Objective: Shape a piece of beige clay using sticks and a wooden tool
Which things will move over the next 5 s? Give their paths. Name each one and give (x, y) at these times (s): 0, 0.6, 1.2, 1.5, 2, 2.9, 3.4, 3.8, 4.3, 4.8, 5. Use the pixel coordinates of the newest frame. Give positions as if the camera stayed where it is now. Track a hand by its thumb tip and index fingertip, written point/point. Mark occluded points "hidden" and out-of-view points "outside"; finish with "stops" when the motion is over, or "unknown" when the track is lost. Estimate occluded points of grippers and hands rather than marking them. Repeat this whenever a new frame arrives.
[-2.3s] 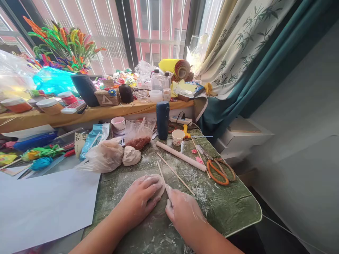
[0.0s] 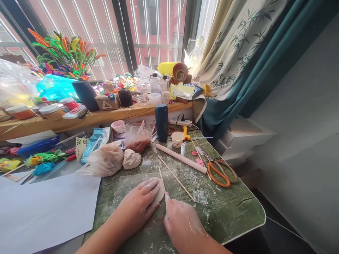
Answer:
flat beige clay disc: (157, 190) (156, 191) (156, 191) (157, 191) (156, 190) (156, 188) (156, 189) (155, 192) (154, 184) (150, 193) (150, 181)
thin wooden stick: (165, 193) (164, 190) (163, 190) (163, 192) (163, 193) (168, 190) (165, 195) (166, 194) (170, 200) stops
left hand: (155, 203)/(162, 190) (155, 204)/(163, 190) (154, 203)/(162, 189) (155, 202)/(162, 191) (156, 202)/(162, 192) (154, 202)/(165, 191) (153, 203)/(164, 192) (155, 203)/(160, 182) (150, 200)/(161, 193) (149, 193)/(151, 185) (146, 188)/(146, 178)
right hand: (171, 215)/(166, 198) (170, 203)/(163, 196) (168, 204)/(162, 199) (168, 205)/(163, 196) (168, 204)/(164, 196) (173, 198)/(169, 191) (170, 207)/(165, 199) (170, 204)/(164, 196) (170, 205)/(164, 189) (156, 200)/(151, 191) (154, 186)/(153, 184)

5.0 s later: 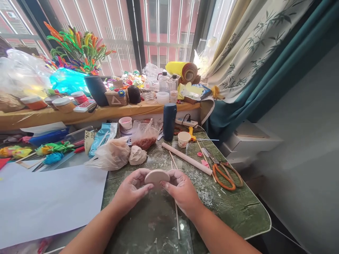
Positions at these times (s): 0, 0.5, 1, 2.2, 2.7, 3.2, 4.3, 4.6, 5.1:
flat beige clay disc: (157, 178) (155, 178) (156, 179) (161, 172) (156, 181) (157, 178) (154, 185) (163, 172) (157, 181)
left hand: (154, 184)/(153, 174) (149, 183)/(151, 179) (151, 185)/(153, 181) (137, 167)/(141, 166) (141, 168)/(144, 168) (140, 166)/(145, 168) (141, 167)/(145, 169) (151, 179)/(153, 169) (152, 182)/(152, 176)
right hand: (161, 182)/(160, 181) (163, 182)/(161, 180) (161, 183)/(159, 182) (166, 179)/(163, 179) (162, 184)/(158, 184) (162, 183)/(159, 183) (162, 186)/(159, 188) (166, 174)/(168, 172) (156, 184)/(156, 182)

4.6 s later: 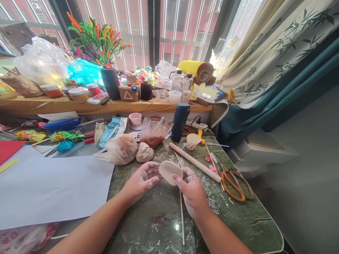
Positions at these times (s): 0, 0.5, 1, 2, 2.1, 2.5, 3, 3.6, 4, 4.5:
flat beige clay disc: (171, 172) (164, 181) (163, 182) (164, 183) (163, 182) (160, 184) stops
left hand: (159, 178)/(161, 168) (159, 181)/(160, 175) (161, 185)/(159, 181) (160, 181)/(159, 176) (158, 178)/(156, 176) (150, 165)/(153, 168) (152, 182)/(157, 179) (154, 181)/(157, 180) (153, 176)/(157, 177) (150, 172)/(155, 173)
right hand: (174, 175)/(176, 173) (163, 184)/(163, 181) (168, 187)/(167, 183) (165, 187)/(167, 190) (163, 188)/(162, 185) (164, 186)/(160, 187) (162, 189)/(163, 187) (163, 186)/(165, 190) (164, 186)/(167, 191) (166, 186)/(167, 192)

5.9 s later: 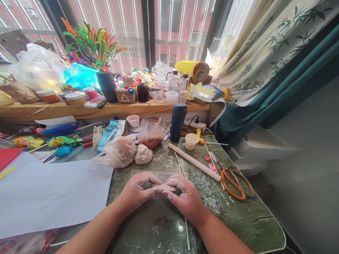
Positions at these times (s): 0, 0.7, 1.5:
left hand: (160, 188)/(159, 187) (154, 190)/(164, 182) (162, 198)/(162, 174)
right hand: (165, 193)/(165, 191) (177, 190)/(169, 181) (170, 188)/(169, 185)

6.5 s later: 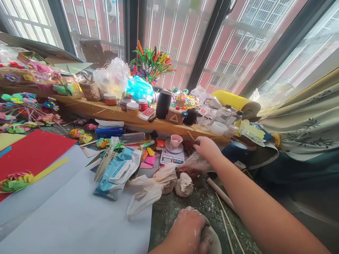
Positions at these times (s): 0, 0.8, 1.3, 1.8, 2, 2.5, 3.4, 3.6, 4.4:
flat beige clay disc: (211, 241) (212, 239) (214, 241) (208, 240) (206, 238) (206, 236) (205, 237) (205, 238) (203, 236)
wooden-handled sculpting tool: (193, 138) outside outside outside outside outside outside outside (227, 252)
left hand: (213, 249)/(209, 230) outside/(217, 220) outside/(217, 228) outside/(217, 231) outside/(211, 220) outside/(211, 222) outside/(209, 225) stops
right hand: (194, 146)/(195, 144) outside/(236, 249) outside/(235, 244) outside outside/(240, 249) outside/(234, 247) outside/(226, 251) outside/(231, 249) outside/(225, 243)

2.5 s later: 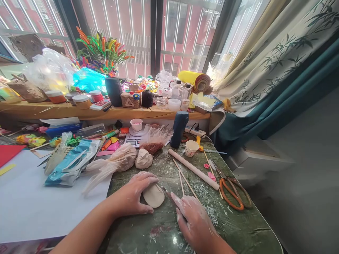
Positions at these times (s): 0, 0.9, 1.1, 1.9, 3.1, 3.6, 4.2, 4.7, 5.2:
wooden-handled sculpting tool: (173, 200) (169, 203) (170, 201) (169, 200) (170, 201) (171, 202) (166, 196) stops
right hand: (180, 213)/(170, 194) (178, 215)/(166, 199) (178, 213)/(167, 196) (176, 210)/(167, 195) (179, 214)/(168, 199) (179, 214)/(169, 198) (171, 204)/(162, 193) (175, 208)/(165, 195) (173, 204)/(164, 191)

